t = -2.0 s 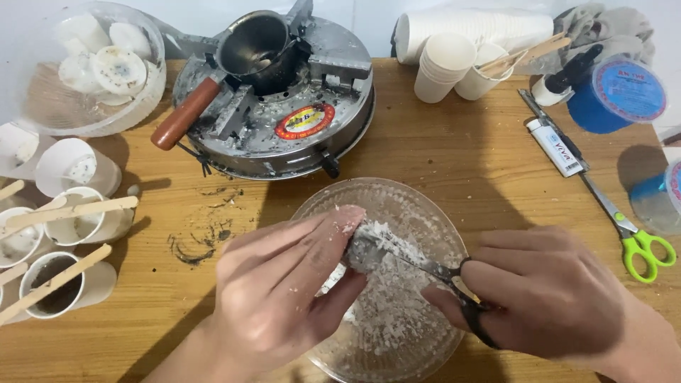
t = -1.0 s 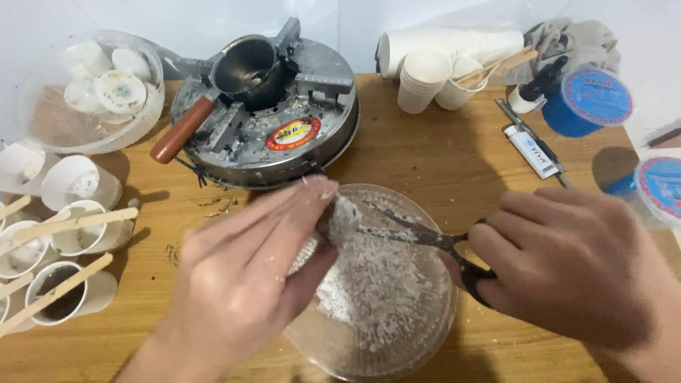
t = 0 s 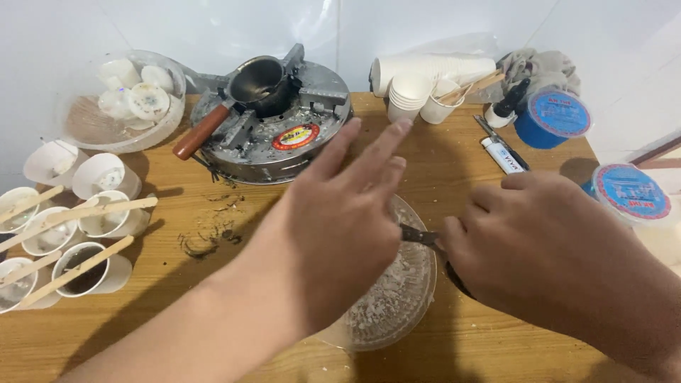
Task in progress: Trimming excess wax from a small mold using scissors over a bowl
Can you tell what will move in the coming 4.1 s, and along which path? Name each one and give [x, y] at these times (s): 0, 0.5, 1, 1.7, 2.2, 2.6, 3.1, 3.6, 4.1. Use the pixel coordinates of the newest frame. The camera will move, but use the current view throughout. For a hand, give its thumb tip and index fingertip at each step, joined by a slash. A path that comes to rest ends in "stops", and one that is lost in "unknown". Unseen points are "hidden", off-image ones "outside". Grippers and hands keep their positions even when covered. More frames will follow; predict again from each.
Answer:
small gray wax candle with wick: [346, 211] [351, 218] [339, 215] [342, 225] [346, 206] [362, 203] [353, 183] [340, 168] [349, 199]
black-handled scissors: [426, 238] [472, 243] [442, 246] [442, 256] [440, 238] [423, 231] [418, 220] [411, 222] [407, 227]
left hand: [368, 253]/[353, 259] [371, 249]/[368, 233] [357, 244]/[352, 224] [361, 249]/[350, 213] [345, 200]/[373, 217] [354, 185]/[392, 226] [338, 164]/[365, 183] [332, 178]/[360, 184] [350, 217]/[351, 194]
right hand: [476, 231]/[493, 262] [456, 280]/[533, 261] [462, 254]/[509, 264] [433, 293]/[496, 287] [424, 257]/[489, 247] [416, 253]/[483, 252] [416, 249]/[475, 250] [404, 252]/[462, 248] [394, 246]/[453, 250]

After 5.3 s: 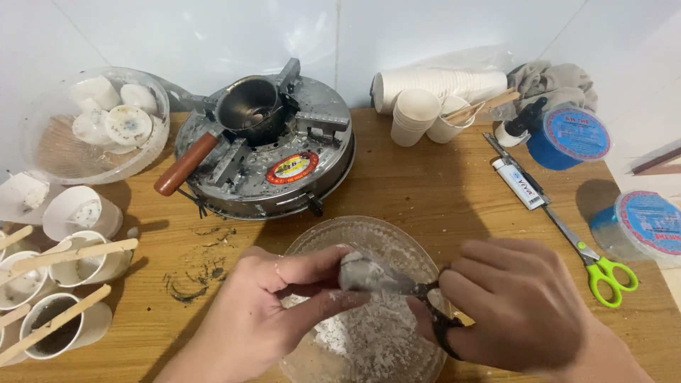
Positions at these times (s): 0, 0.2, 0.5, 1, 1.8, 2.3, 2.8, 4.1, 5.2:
small gray wax candle with wick: [360, 272] [367, 283] [355, 271] [357, 273] [356, 271] [354, 265] [356, 266] [353, 263] [347, 263]
left hand: [360, 303]/[363, 276] [373, 309]/[365, 294] [353, 297]/[354, 274] [361, 299]/[348, 290] [356, 296]/[354, 263] [355, 290]/[354, 255] [358, 287]/[351, 249] [350, 286]/[339, 252] [344, 282]/[330, 253]
right hand: [409, 296]/[468, 306] [398, 315]/[463, 309] [410, 303]/[471, 316] [407, 305]/[470, 318] [402, 299]/[470, 309] [401, 295]/[470, 311] [393, 303]/[469, 306] [380, 323]/[451, 309] [394, 324]/[465, 330]

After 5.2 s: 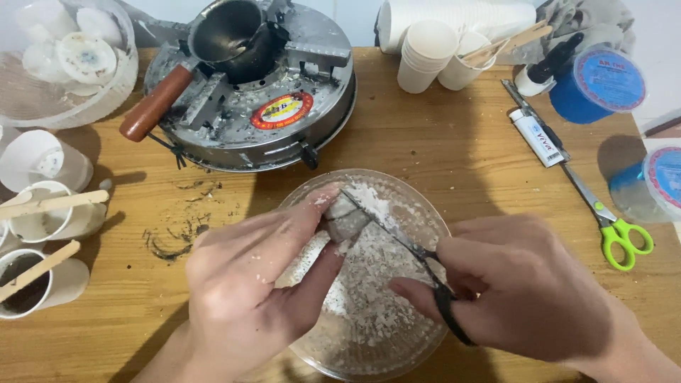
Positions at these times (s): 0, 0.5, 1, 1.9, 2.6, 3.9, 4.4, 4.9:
small gray wax candle with wick: [345, 218] [345, 226] [345, 220] [347, 220] [362, 248] [353, 263] [355, 252] [361, 249]
black-handled scissors: [411, 249] [408, 251] [403, 248] [408, 244] [409, 255] [415, 266] [413, 257] [408, 255]
left hand: [341, 240]/[325, 206] [343, 244]/[325, 212] [339, 239]/[327, 210] [343, 244]/[328, 212] [362, 278]/[365, 249] [366, 300]/[337, 299] [370, 284]/[348, 291] [374, 276]/[290, 288]
right hand: [396, 286]/[475, 293] [385, 289]/[466, 290] [377, 288]/[455, 272] [393, 286]/[467, 288] [385, 279]/[479, 263] [415, 276]/[497, 274] [405, 271]/[491, 276] [404, 269]/[483, 272]

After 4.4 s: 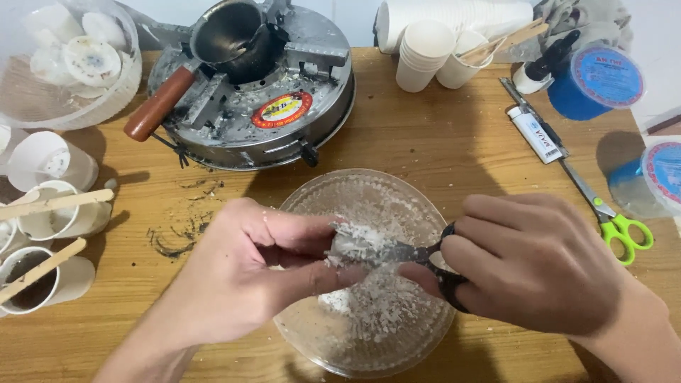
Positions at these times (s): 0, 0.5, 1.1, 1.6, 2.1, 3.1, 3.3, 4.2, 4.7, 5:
small gray wax candle with wick: [352, 248] [358, 245] [366, 238] [362, 246] [351, 226] [359, 236] [358, 235] [348, 223] [357, 231] [347, 221]
black-handled scissors: [410, 253] [405, 251] [411, 240] [407, 240] [390, 239] [402, 244] [406, 242] [407, 239] [404, 246] [402, 248]
left hand: [367, 279]/[345, 286] [371, 272]/[289, 283] [363, 268]/[378, 249] [363, 287]/[366, 226] [364, 263]/[345, 226] [363, 268]/[361, 223] [359, 264]/[358, 234] [354, 247]/[344, 207] [368, 251]/[342, 244] [356, 237]/[340, 207]
right hand: [402, 267]/[487, 271] [401, 265]/[479, 267] [399, 265]/[485, 257] [396, 256]/[482, 261] [390, 246]/[458, 267] [389, 260]/[469, 261] [406, 249]/[484, 266] [402, 253]/[477, 271] [402, 259]/[473, 283] [400, 262]/[462, 285]

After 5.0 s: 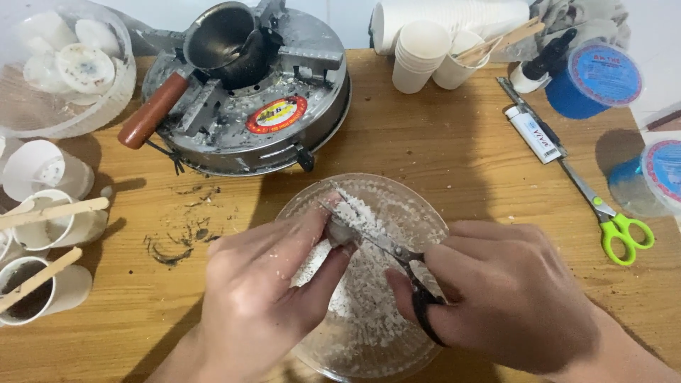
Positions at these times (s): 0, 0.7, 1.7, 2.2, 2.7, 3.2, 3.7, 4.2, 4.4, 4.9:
small gray wax candle with wick: [342, 227] [341, 231] [372, 250] hidden hidden hidden [382, 257] [400, 267] [386, 276] [382, 273]
black-handled scissors: [398, 252] [400, 254] [438, 231] [457, 241] [448, 248] [447, 243] [454, 248] [444, 267] [446, 267] [435, 273]
left hand: [351, 243]/[334, 213] [354, 246]/[325, 216] [363, 279]/[356, 250] [310, 249]/[330, 230] [372, 261]/[373, 286] [380, 273]/[373, 298] [384, 288]/[362, 251] [407, 301]/[418, 231] [400, 320]/[398, 248] [393, 306]/[401, 239]
right hand: [396, 266]/[459, 289] [390, 273]/[462, 290] [530, 219]/[531, 272] [589, 225]/[580, 298] [541, 233]/[544, 296] [556, 231]/[546, 292] [480, 265]/[526, 264] [462, 291]/[493, 263] [466, 291]/[492, 267] [462, 294]/[503, 274]

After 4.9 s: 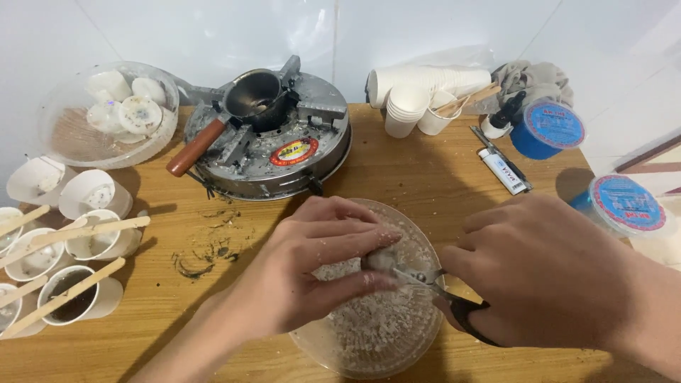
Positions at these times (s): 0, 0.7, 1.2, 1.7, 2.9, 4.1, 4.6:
small gray wax candle with wick: [382, 262] [362, 252] [357, 244] [365, 253] [354, 237] [360, 241] [353, 230]
black-handled scissors: [426, 280] [443, 256] [467, 262] [455, 266] [398, 245] [392, 245] [394, 239]
left hand: [391, 288]/[395, 236] [367, 262]/[371, 223] [356, 257]/[362, 220] [366, 270]/[372, 228] [341, 250]/[363, 215] [349, 255]/[365, 236] [337, 248]/[353, 209]
right hand: [448, 297]/[480, 278] [471, 275]/[515, 270] [489, 283]/[542, 268] [480, 289]/[525, 266] [395, 253]/[454, 244] [388, 256]/[449, 244] [400, 245]/[456, 243]

